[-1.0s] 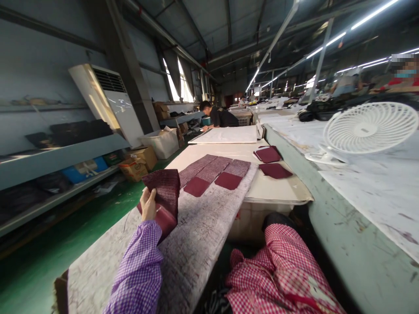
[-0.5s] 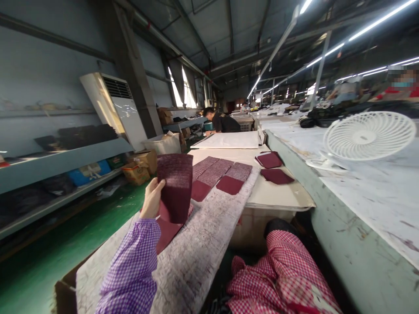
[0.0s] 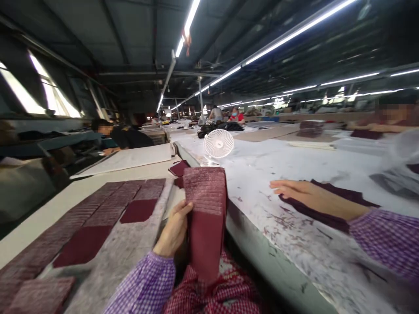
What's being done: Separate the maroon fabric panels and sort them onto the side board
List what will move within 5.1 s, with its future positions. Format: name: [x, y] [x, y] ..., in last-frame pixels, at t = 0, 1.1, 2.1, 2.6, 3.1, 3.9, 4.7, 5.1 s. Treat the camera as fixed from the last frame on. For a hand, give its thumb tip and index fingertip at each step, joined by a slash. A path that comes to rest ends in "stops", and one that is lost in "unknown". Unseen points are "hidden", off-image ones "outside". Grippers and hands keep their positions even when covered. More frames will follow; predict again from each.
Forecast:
stack of maroon fabric panels: [206, 218] [254, 196] [254, 191] stops
maroon fabric panel: hidden [262, 208] [263, 200] [261, 199] [317, 165] [295, 257] [300, 248] [297, 248]
left hand: [193, 205]/[192, 202] [262, 232]/[259, 217] [246, 206]/[250, 213] [238, 196]/[238, 195] [256, 209]/[259, 204] [270, 218]/[264, 206] [282, 213]/[286, 218] [280, 214]/[286, 217]
right hand: [282, 188]/[270, 183] [259, 188]/[256, 179] [268, 176]/[264, 167] [265, 202]/[271, 206] [318, 152]/[316, 154] [301, 220]/[281, 202] [304, 209]/[297, 212] [301, 210]/[295, 213]

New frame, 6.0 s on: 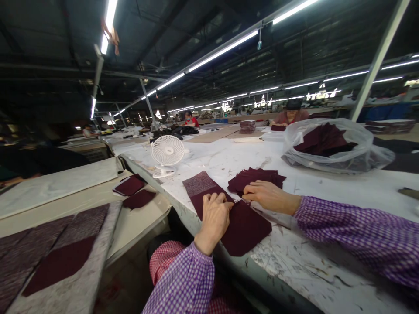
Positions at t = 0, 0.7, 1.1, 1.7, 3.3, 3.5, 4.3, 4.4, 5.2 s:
maroon fabric panel: [245, 228] [240, 229] [239, 230] [237, 230] [257, 182] stops
maroon fabric panel: hidden hidden hidden hidden [160, 199] [163, 206] [234, 215] [234, 218] [244, 228]
left hand: [230, 205]/[235, 210] [217, 212]/[222, 213] [217, 213]/[219, 214] [210, 215]/[209, 214] [161, 197]/[166, 201] [163, 201]/[168, 205] [234, 229]/[231, 236] [213, 211]/[215, 216] [233, 206]/[235, 207]
right hand: [250, 197]/[243, 200] [247, 205]/[236, 209] [248, 207]/[228, 209] [233, 212]/[217, 207] [218, 202]/[216, 196] [220, 202]/[216, 196] [225, 197]/[223, 194] [225, 197]/[225, 194] [242, 194]/[239, 199]

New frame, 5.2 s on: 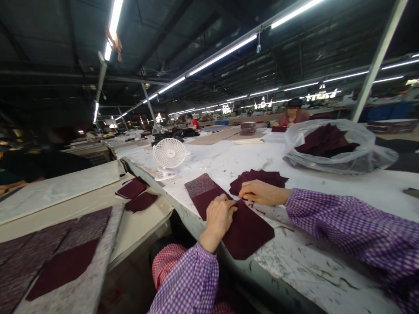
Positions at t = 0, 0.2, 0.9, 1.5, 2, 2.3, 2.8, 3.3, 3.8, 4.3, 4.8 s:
maroon fabric panel: [247, 230] [247, 230] [246, 231] [245, 231] [240, 232] [239, 232] [240, 229] [259, 187] [259, 182] stops
maroon fabric panel: hidden hidden hidden hidden hidden hidden hidden hidden [218, 201] [214, 196] [164, 196]
left hand: [235, 207]/[237, 209] [235, 207]/[237, 209] [232, 206]/[238, 209] [231, 209]/[235, 211] [212, 216]/[217, 218] [211, 217]/[216, 218] [210, 217]/[211, 212] [222, 216]/[220, 212] [224, 210]/[223, 213] [209, 201]/[211, 202] [159, 197]/[157, 200]
right hand: [244, 195]/[241, 201] [244, 198]/[242, 202] [244, 203]/[245, 206] [244, 206]/[236, 209] [250, 209]/[231, 209] [248, 208]/[224, 211] [234, 212]/[224, 205] [257, 178]/[253, 176] [251, 181]/[243, 181] [232, 187]/[230, 190] [220, 201]/[216, 197]

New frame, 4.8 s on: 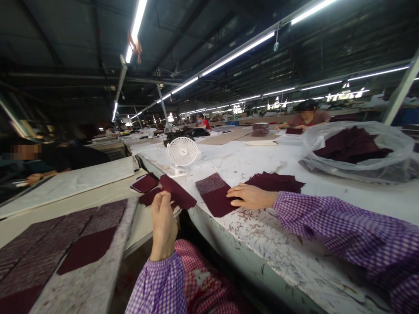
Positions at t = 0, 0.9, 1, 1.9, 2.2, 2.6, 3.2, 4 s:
maroon fabric panel: [177, 193] [250, 224] [249, 225] [251, 228] [252, 227] [250, 227] stops
left hand: [173, 193]/[171, 196] [242, 202]/[245, 203] [242, 202]/[245, 204] [244, 203]/[248, 207] [244, 203]/[248, 207] [232, 206]/[236, 209] [227, 206]/[229, 209] [214, 206]/[218, 209]
right hand: [231, 202]/[226, 198] [254, 207]/[241, 198] [256, 198]/[248, 197] [255, 204]/[255, 206] [254, 202]/[248, 206] [256, 206]/[246, 209] [253, 208]/[236, 209] [242, 207]/[225, 209]

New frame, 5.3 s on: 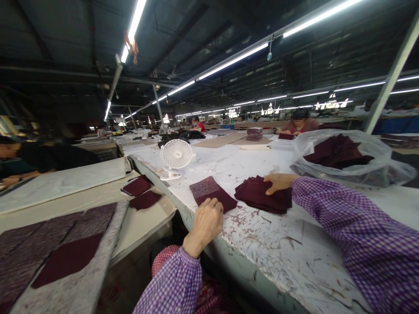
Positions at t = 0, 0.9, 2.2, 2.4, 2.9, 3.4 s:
maroon fabric panel: [219, 201] [169, 194] [250, 229] stops
left hand: [220, 210]/[222, 213] [162, 196]/[159, 194] [233, 207]/[236, 206] [234, 207]/[238, 210] stops
right hand: [268, 192]/[264, 186] [218, 205]/[215, 198] [254, 210]/[243, 197] [251, 198]/[247, 200] [247, 201]/[243, 202] [248, 205]/[245, 205]

